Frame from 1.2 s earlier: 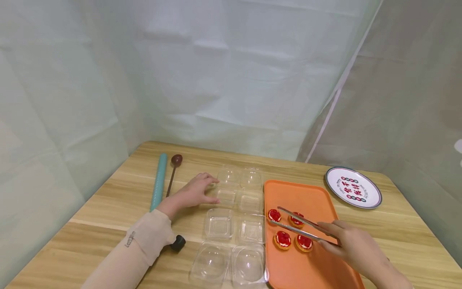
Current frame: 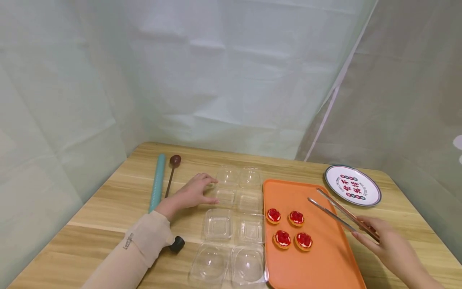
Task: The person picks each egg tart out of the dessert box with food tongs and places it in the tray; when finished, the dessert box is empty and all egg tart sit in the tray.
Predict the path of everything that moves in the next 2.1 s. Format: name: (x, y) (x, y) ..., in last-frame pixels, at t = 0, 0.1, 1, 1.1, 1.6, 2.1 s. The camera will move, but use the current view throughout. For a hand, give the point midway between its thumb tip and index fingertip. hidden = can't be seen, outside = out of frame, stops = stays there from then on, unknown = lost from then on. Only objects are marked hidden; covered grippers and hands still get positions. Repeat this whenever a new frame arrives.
metal food tongs: (346, 218) (351, 218) (374, 228) (374, 228) (374, 231) (374, 232)
right hand: (346, 229) (350, 230) (376, 237) (377, 238) (378, 242) (378, 244)

